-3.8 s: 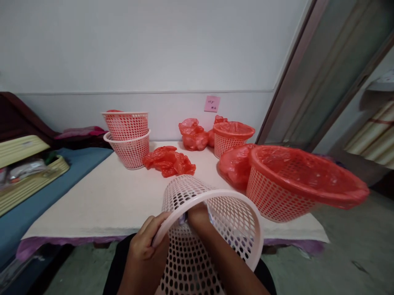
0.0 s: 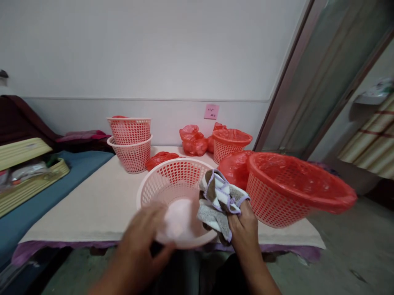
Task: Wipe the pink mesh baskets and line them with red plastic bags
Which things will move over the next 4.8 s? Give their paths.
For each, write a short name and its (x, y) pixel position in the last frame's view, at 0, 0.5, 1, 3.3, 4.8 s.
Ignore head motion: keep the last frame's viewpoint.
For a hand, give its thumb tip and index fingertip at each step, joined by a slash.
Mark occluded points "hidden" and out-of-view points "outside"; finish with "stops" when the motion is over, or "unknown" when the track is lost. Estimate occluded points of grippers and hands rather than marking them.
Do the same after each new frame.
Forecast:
pale pink mesh basket: (177, 203) (174, 199) (171, 194) (167, 219) (171, 196)
brown and white striped cloth: (219, 203) (201, 229) (229, 189) (209, 173) (213, 200)
right hand: (228, 203)/(224, 192) (205, 233)/(202, 218) (218, 194)/(225, 183) (205, 178)/(203, 170) (216, 209)/(213, 193)

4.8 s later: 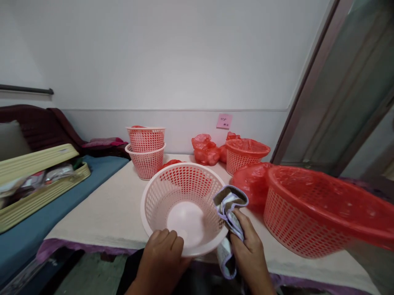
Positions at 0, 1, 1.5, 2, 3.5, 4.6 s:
pale pink mesh basket: (185, 209) hidden hidden (180, 222) (180, 224) (183, 219)
brown and white striped cloth: (229, 217) (220, 221) (211, 220) (228, 212) (216, 225) (232, 240)
right hand: (233, 228)/(229, 209) (226, 247)/(221, 226) (214, 224)/(211, 210) (231, 222)/(228, 205) (215, 243)/(213, 227) (230, 243)/(226, 229)

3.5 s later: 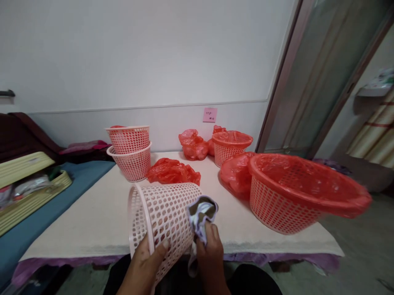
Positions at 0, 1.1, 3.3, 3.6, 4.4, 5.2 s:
pale pink mesh basket: (163, 223) (168, 218) (196, 217) (172, 218) (164, 217) (175, 215)
brown and white striped cloth: (202, 218) (216, 230) (178, 221) (214, 222) (197, 233) (207, 214)
left hand: (167, 236)/(171, 221) (157, 289)/(173, 265) (166, 240)/(170, 226) (158, 256)/(168, 240) (144, 221)/(145, 213) (166, 251)/(176, 234)
right hand: (202, 235)/(199, 221) (215, 234)/(211, 221) (179, 241)/(174, 219) (215, 230)/(211, 214) (197, 250)/(194, 230) (209, 223)/(212, 197)

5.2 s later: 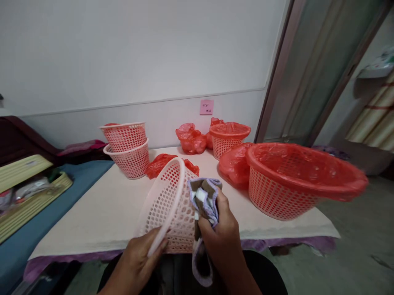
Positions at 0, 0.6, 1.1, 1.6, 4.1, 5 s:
pale pink mesh basket: (172, 209) (164, 210) (171, 204) (164, 213) (149, 222) (166, 200)
brown and white striped cloth: (204, 206) (213, 206) (218, 219) (216, 221) (199, 209) (190, 227)
left hand: (165, 244)/(174, 227) (196, 269)/(201, 246) unknown
right hand: (205, 214)/(208, 189) (201, 195)/(207, 185) (209, 202)/(214, 197) (202, 218)/(208, 211) (188, 217)/(193, 198) (185, 230)/(185, 224)

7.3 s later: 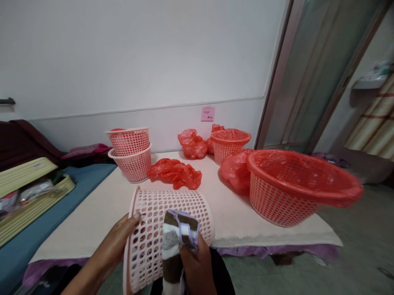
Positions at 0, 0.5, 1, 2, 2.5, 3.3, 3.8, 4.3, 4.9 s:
pale pink mesh basket: (165, 233) (164, 219) (166, 226) (171, 222) (169, 214) (167, 204) (164, 211) (159, 220) (145, 228)
brown and white striped cloth: (179, 239) (183, 212) (211, 211) (187, 214) (151, 246) (200, 217) (211, 214) (212, 207) (201, 218)
left hand: (143, 215)/(148, 212) (154, 247)/(162, 232) (146, 251)/(151, 229) (153, 244)/(158, 228) unknown
right hand: (181, 241)/(179, 231) (181, 232)/(182, 208) (209, 218)/(208, 208) (192, 223)/(187, 206) (139, 266)/(137, 248) (195, 226)/(197, 207) (210, 207)/(207, 199) (206, 210)/(205, 194) (183, 231)/(188, 218)

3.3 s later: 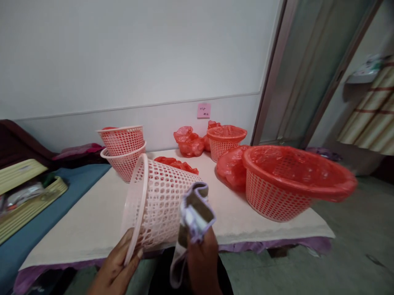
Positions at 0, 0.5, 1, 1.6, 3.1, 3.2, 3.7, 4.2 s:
pale pink mesh basket: (161, 205) (157, 212) (150, 223) (136, 232) (157, 220) (155, 218) (153, 217) (134, 226)
brown and white striped cloth: (195, 217) (206, 214) (206, 207) (195, 219) (213, 221) (207, 213) (205, 207) (181, 219)
right hand: (189, 227)/(191, 207) (205, 206)/(202, 198) (200, 210)/(199, 194) (176, 233)/(182, 219) (210, 209)/(208, 201) (204, 207)/(202, 196) (196, 201)/(197, 188) (163, 244)/(168, 219)

